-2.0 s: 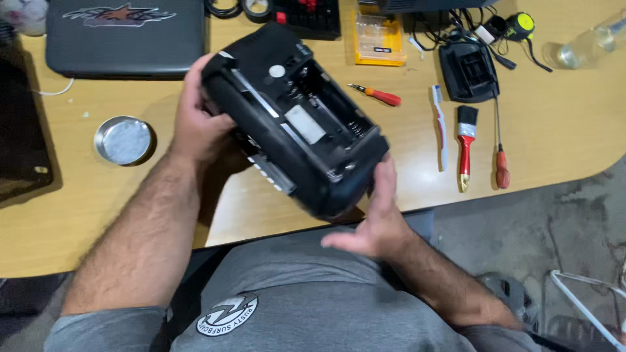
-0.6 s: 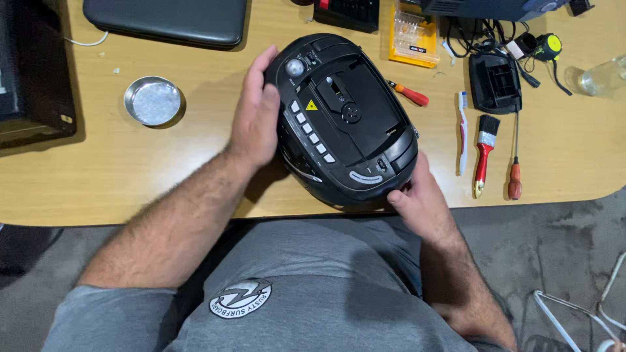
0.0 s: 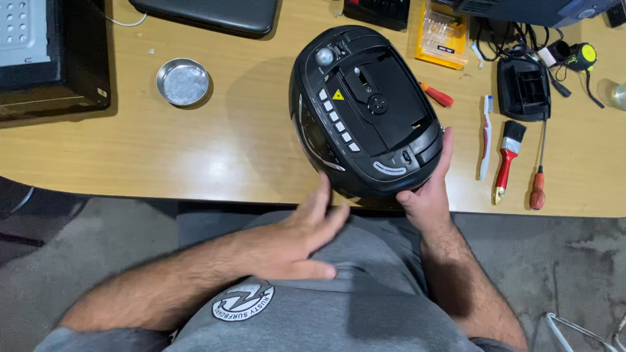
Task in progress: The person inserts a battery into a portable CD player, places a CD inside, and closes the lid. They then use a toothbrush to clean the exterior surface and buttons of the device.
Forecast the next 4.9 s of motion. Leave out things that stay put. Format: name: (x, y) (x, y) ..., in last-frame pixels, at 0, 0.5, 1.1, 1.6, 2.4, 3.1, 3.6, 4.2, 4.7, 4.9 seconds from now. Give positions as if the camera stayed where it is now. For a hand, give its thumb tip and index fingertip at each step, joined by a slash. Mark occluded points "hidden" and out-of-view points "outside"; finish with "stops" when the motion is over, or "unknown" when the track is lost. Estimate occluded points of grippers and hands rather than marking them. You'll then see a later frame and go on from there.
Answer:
black portable CD player: (368, 112) (363, 114) (314, 103) (320, 97) (330, 96) (331, 93) (332, 96) (323, 78) (309, 66) (321, 81)
black battery compartment cover: (530, 88) (530, 88) (530, 88) (530, 88) (537, 81) (437, 180) (408, 176) (395, 159) (391, 117) (399, 136)
left hand: (334, 281)/(353, 202) (314, 202)/(290, 128) (252, 108)/(270, 51) (253, 86)/(267, 51) (296, 184)/(276, 105) (319, 187)/(287, 120) (308, 187)/(269, 92) (282, 151)/(240, 50) (241, 107)/(221, 20) (245, 109)/(235, 37)
right hand: (393, 201)/(451, 131) (400, 205)/(448, 130) (339, 265)/(339, 185) (428, 192)/(426, 168) (523, 98)/(552, 80) (469, 185)/(435, 179) (418, 177)/(405, 178) (404, 163)/(391, 156) (405, 116)/(391, 114) (407, 133)/(398, 118)

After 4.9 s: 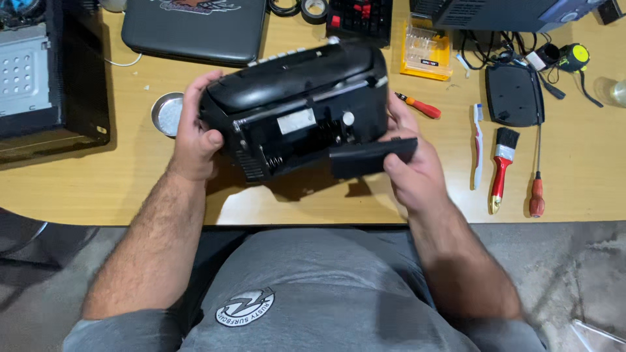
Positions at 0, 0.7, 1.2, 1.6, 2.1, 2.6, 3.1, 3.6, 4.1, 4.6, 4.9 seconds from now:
black portable CD player: (295, 110) (326, 114) (314, 100) (309, 101) (307, 95) (307, 93) (308, 96) (304, 93) (296, 90) stops
black battery compartment cover: (373, 158) (408, 169) (403, 156) (398, 173) (373, 184) (378, 189) (303, 270) (289, 179) (279, 118) (284, 118) (281, 125)
left hand: (224, 141)/(216, 72) (249, 101)/(260, 57) (269, 150)/(240, 51) (267, 156)/(237, 52) (268, 151)/(232, 49) (268, 150)/(231, 47) (266, 152)/(235, 50) (266, 154)/(232, 49) (268, 153)/(230, 47) (268, 155)/(232, 48) (265, 151)/(232, 53)
right hand: (381, 155)/(373, 140) (432, 168)/(418, 125) (435, 152)/(421, 113) (405, 198)/(429, 157) (405, 202)/(408, 183) (389, 201)/(410, 150) (333, 312)/(292, 252) (313, 204)/(311, 147) (294, 142)/(284, 88) (298, 145)/(284, 94) (292, 151)/(294, 109)

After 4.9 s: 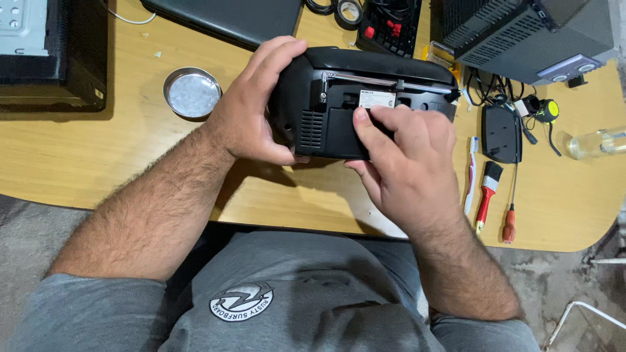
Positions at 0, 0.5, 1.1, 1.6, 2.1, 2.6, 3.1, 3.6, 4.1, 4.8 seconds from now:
black portable CD player: (359, 103) (363, 104) (365, 108) (367, 120) (372, 137) (365, 160) (365, 160) (368, 159) (375, 159) (376, 157)
black battery compartment cover: (356, 134) (375, 138) (375, 138) (375, 138) (375, 138) (375, 138) hidden hidden hidden hidden
left hand: (307, 152)/(304, 45) (303, 154)/(303, 43) (306, 150)/(305, 44) (312, 158)/(315, 56) (317, 175)/(329, 82) (317, 223)/(332, 185) (326, 232)/(344, 232) (321, 222)/(308, 121) (319, 267)/(313, 199) (328, 86)/(335, 48)
right hand: (347, 159)/(359, 118) (392, 158)/(408, 145) (392, 161)/(402, 150) (381, 173)/(404, 163) (404, 202)/(460, 145) (389, 218)/(448, 166) (391, 198)/(437, 152) (404, 231)/(436, 178) (431, 168)/(423, 110) (351, 280)/(392, 211)

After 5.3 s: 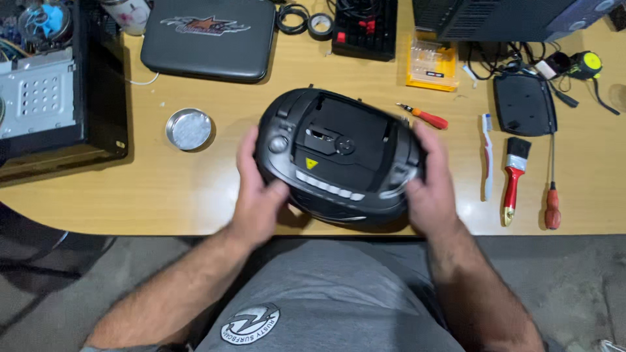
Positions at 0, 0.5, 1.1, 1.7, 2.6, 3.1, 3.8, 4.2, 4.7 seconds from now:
black portable CD player: (339, 154) (342, 155) (341, 154) (343, 159) (341, 158) (342, 158) (341, 159) (345, 166) (351, 164)
left hand: (284, 184)/(255, 133) (307, 210)/(288, 150) (308, 211)/(315, 186) (309, 219)/(326, 192) (304, 243)/(299, 180) (307, 234)/(300, 181) (306, 222)/(301, 183) (247, 206)/(230, 171) outside
right hand: (404, 177)/(417, 125) (352, 221)/(358, 199) (356, 219)/(362, 189) (360, 215)/(370, 196) (367, 255)/(397, 196) (363, 245)/(390, 197) (368, 230)/(392, 200) (372, 228)/(394, 201) (375, 231)/(398, 205)

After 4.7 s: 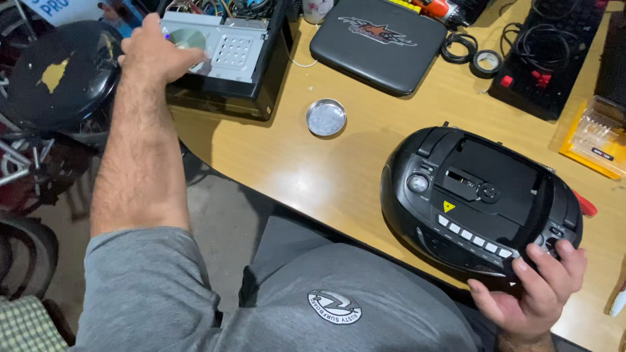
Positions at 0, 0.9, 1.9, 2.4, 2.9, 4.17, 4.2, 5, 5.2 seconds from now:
black portable CD player: (481, 205) (483, 203) (480, 195) (480, 195) (480, 195) (480, 195) (480, 195) (485, 194) (486, 190)
CD with printed portrait label: (184, 45) (369, 178) (487, 285) (520, 256) (506, 186) (493, 186) stops
left hand: (203, 55)/(157, 20) (337, 216)/(366, 128) (454, 334)/(493, 277) (490, 300)/(520, 253) (456, 202)/(486, 185) (438, 201)/(478, 173) (438, 195)/(481, 167) (430, 163)/(476, 126) (437, 155)/(469, 131)
right hand: (474, 282)/(517, 268) (484, 300)/(534, 269) outside/(473, 275) (479, 316)/(497, 250) (477, 234)/(501, 191) (497, 204)/(510, 178) (500, 203)/(513, 176) (571, 197)/(552, 176) outside

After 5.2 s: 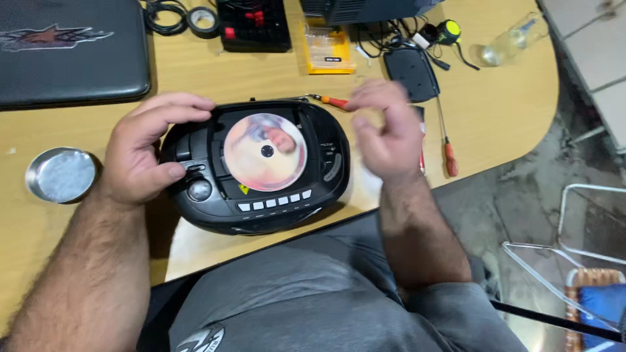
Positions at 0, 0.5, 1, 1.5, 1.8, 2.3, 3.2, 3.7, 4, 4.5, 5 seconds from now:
black portable CD player: (256, 164) (250, 173) (241, 176) (233, 224) stops
black CD player lid: (412, 74) (408, 75) (431, 68) (379, 160) (311, 150) (295, 137) (267, 137) (265, 151) stops
left hand: (183, 167)/(206, 117) (184, 173)/(206, 124) (181, 172)/(204, 124) (252, 180)/(254, 90) (238, 151)/(236, 81) (248, 150)/(229, 93) (212, 130)/(204, 100) (238, 211)/(234, 120) (246, 209)/(235, 121) (245, 204)/(232, 115) (247, 207)/(223, 113)
right hand: (360, 112)/(351, 108) (400, 103)/(402, 95) (443, 87)/(437, 83) (442, 179)/(448, 171) (369, 127)/(355, 104) (240, 246)/(263, 124) (309, 202)/(293, 111) (308, 196)/(292, 123) (309, 193)/(292, 123) (311, 192)/(286, 117) (309, 187)/(288, 121)

